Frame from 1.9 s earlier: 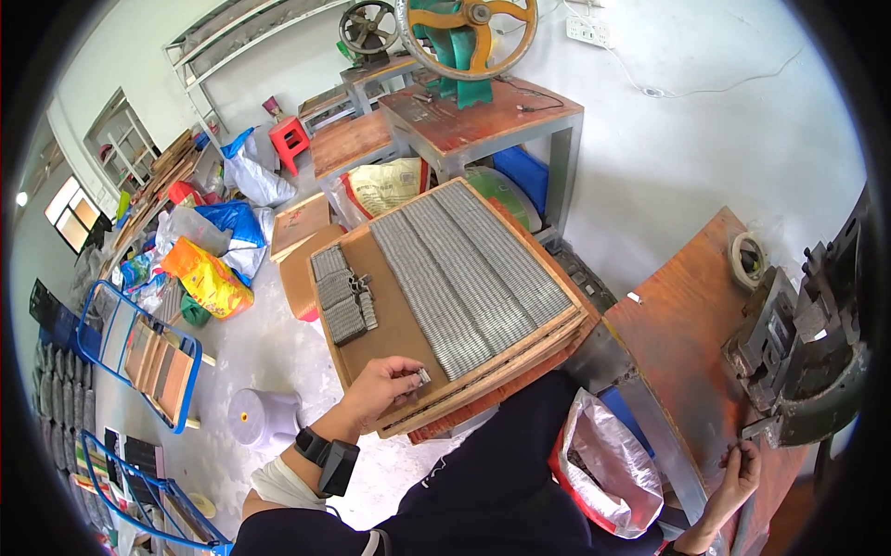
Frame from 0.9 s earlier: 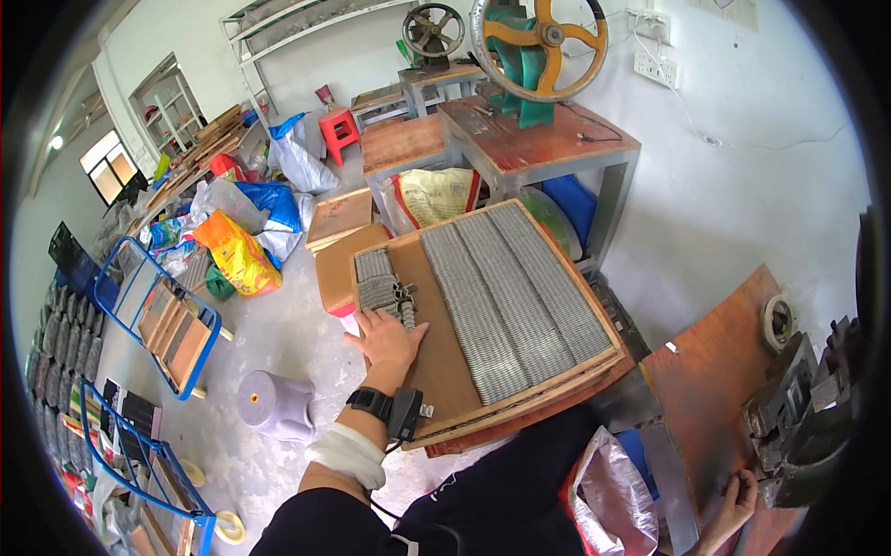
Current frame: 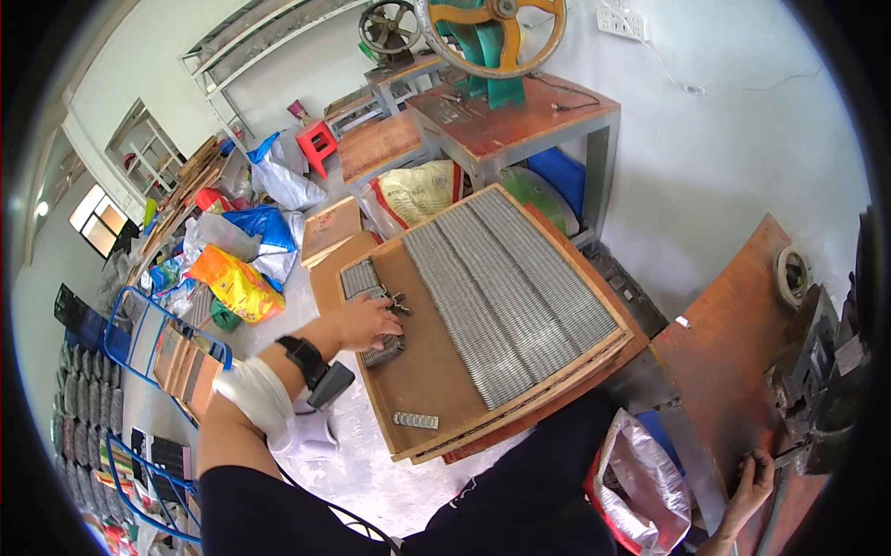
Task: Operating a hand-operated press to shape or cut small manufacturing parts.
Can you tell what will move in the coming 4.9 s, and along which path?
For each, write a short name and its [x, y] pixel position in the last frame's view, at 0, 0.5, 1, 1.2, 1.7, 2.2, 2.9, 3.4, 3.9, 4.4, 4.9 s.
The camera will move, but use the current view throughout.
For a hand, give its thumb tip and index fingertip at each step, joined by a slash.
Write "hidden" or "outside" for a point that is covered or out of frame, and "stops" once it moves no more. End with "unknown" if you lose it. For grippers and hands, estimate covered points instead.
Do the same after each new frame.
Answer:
bunch of thin metal strips: [383, 345] [383, 339] [401, 332] [404, 338] [455, 333] [753, 395] [804, 350] [800, 339] [819, 371] [820, 368] [812, 366]
left hand: [385, 344]/[395, 331] [381, 345]/[391, 332] [390, 352]/[404, 329] [391, 358]/[405, 331] [442, 335]/[441, 326] [723, 401]/[708, 378] [804, 331]/[788, 327] [798, 322]/[787, 325] [820, 362]/[812, 340] [810, 331]/[813, 329] [809, 338]/[814, 329]
right hand: [751, 459]/[753, 453] [758, 460]/[761, 452] [755, 462]/[760, 454] [753, 459]/[757, 450] [734, 450]/[737, 445] [727, 458]/[732, 453] [721, 462]/[726, 457] unknown

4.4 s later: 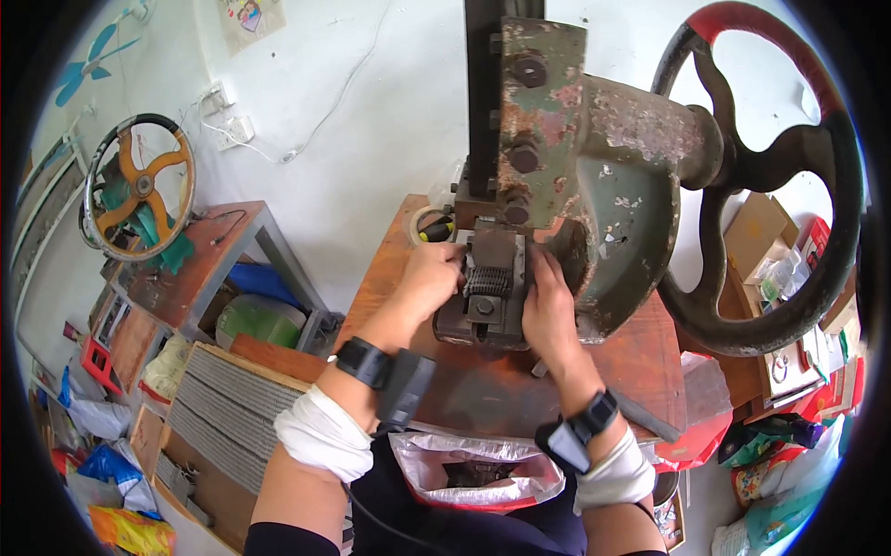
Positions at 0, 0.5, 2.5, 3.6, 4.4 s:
left hand: [463, 261]/[471, 254] [471, 264]/[475, 251] [472, 276]/[481, 254] stops
right hand: [537, 286]/[532, 250] [534, 269]/[521, 243] [495, 312]/[497, 271] [514, 296]/[526, 263] [511, 303]/[526, 266]

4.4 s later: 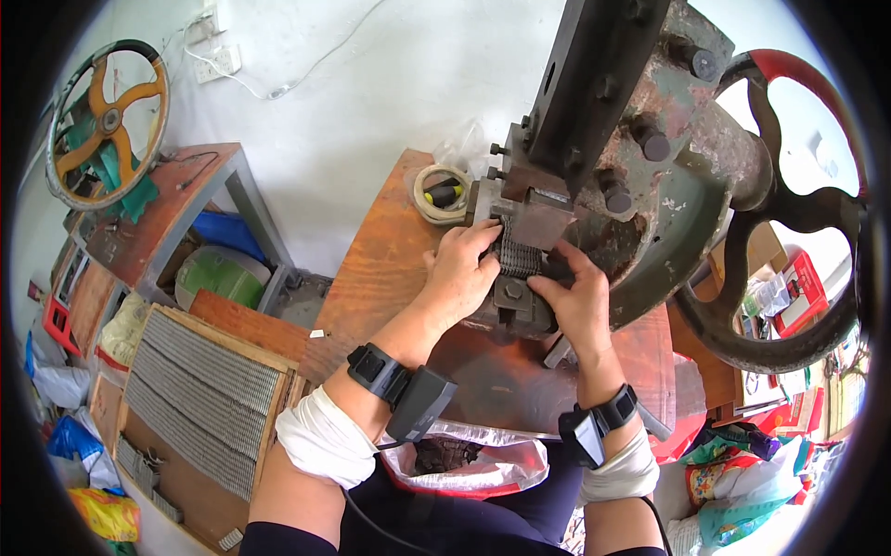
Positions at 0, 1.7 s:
right hand: [532, 287]/[550, 249] [814, 294]/[818, 281]

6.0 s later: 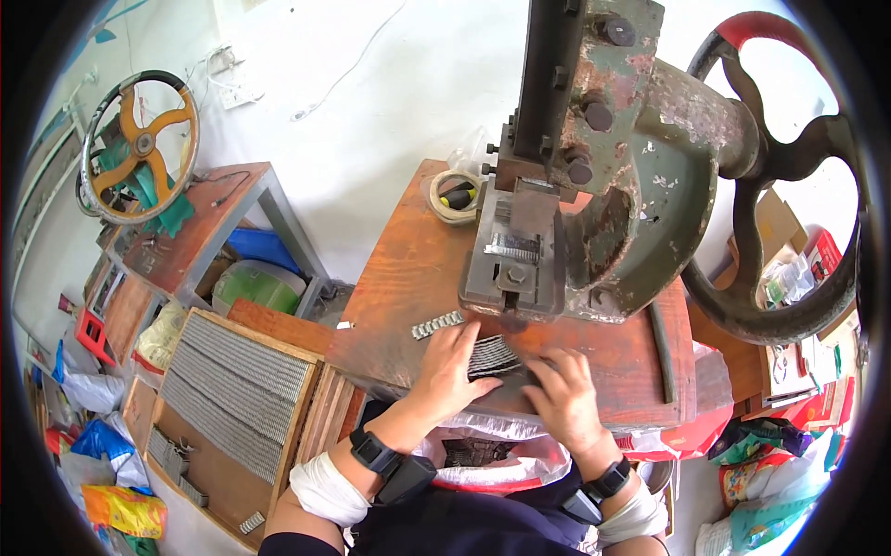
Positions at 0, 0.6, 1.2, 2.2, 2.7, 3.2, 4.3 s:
short silver metal link strip: [252, 523] [252, 523] [252, 523] [236, 495] [419, 467] [430, 469] [427, 459]
bunch of thin metal strips: [491, 356] [497, 356] [471, 449] hidden hidden hidden hidden
left hand: [488, 376]/[478, 322] [495, 375]/[487, 327] [466, 461]/[459, 436] [272, 496]/[269, 486] [435, 463]/[436, 451] [446, 465]/[445, 455] [451, 456]/[451, 442]
right hand: [525, 395]/[528, 363] [491, 398]/[510, 333] [524, 486]/[528, 467] [451, 478]/[443, 465] [453, 454]/[448, 449] [462, 454]/[458, 446] [464, 449]/[460, 438]

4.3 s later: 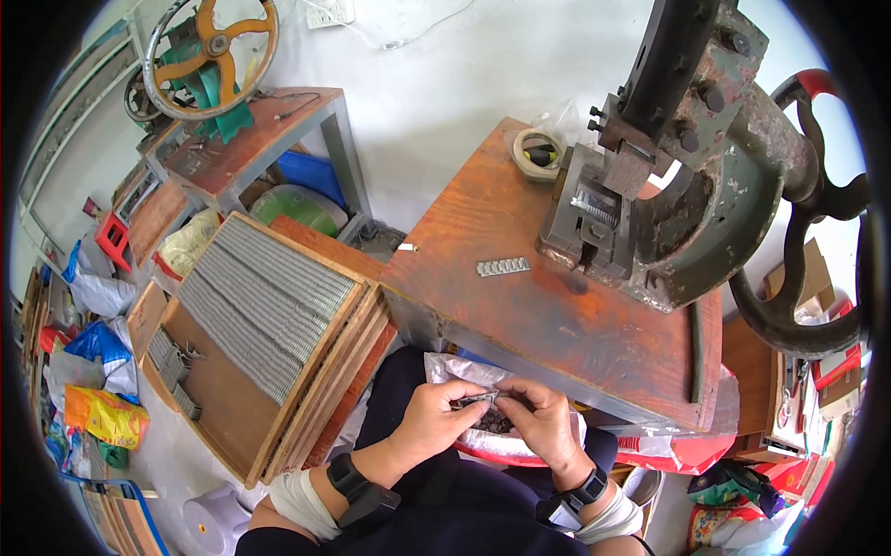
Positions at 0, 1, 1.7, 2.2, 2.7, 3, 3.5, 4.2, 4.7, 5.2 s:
short silver metal link strip: [477, 399] [474, 402] [522, 414] [524, 424] [532, 428] [558, 420] [550, 446] [603, 468] [704, 392] [698, 389]
left hand: [486, 407]/[488, 393] [490, 412]/[487, 397] [505, 429]/[504, 413] [511, 439]/[513, 428] [512, 449]/[514, 436] [531, 436]/[531, 426] [531, 458]/[526, 445] [540, 466]/[539, 457] [633, 383]/[631, 378] [634, 383]/[630, 377]
right hand: [499, 403]/[498, 390] [497, 401]/[497, 392] [508, 422]/[508, 406] [529, 429]/[528, 421] [533, 444]/[531, 431] [557, 431]/[557, 417] [543, 463]/[546, 453] [568, 482]/[563, 472] [790, 412]/[792, 410] [803, 388]/[798, 396]

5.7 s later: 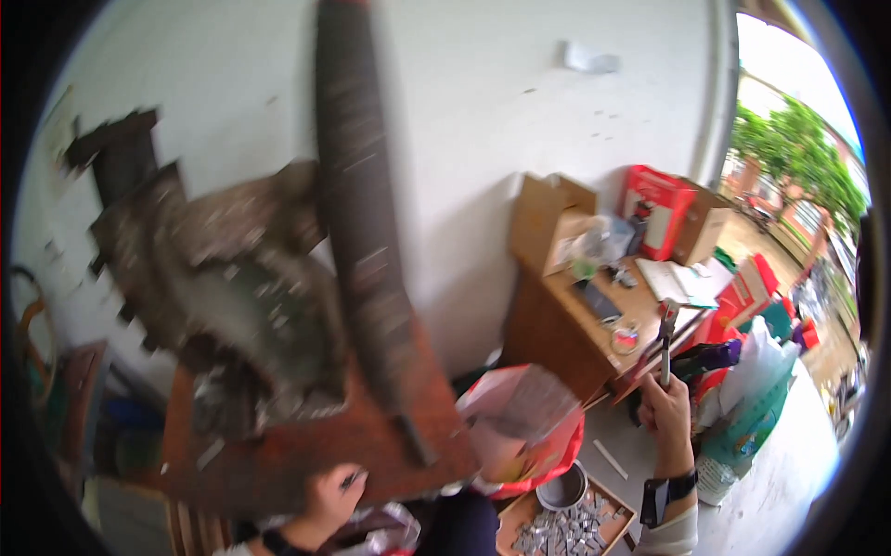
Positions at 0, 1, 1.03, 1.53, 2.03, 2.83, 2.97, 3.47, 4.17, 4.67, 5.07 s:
short silver metal link strip: [349, 481] [281, 542] [282, 542] [287, 549] outside outside outside outside outside outside [305, 541]
red-handled pliers: [665, 347] outside outside [305, 551] outside outside outside outside outside [375, 532] [395, 518]
left hand: [365, 477]/[359, 472] [291, 550]/[293, 543] [291, 552]/[293, 544] outside/[296, 549] outside outside outside outside outside outside [315, 549]/[317, 543]
right hand: [646, 383]/[643, 389] outside outside/[333, 555] [363, 549]/[332, 523] outside/[340, 543] outside/[353, 555] outside/[348, 552] outside outside [429, 538]/[413, 516] [435, 533]/[432, 503]

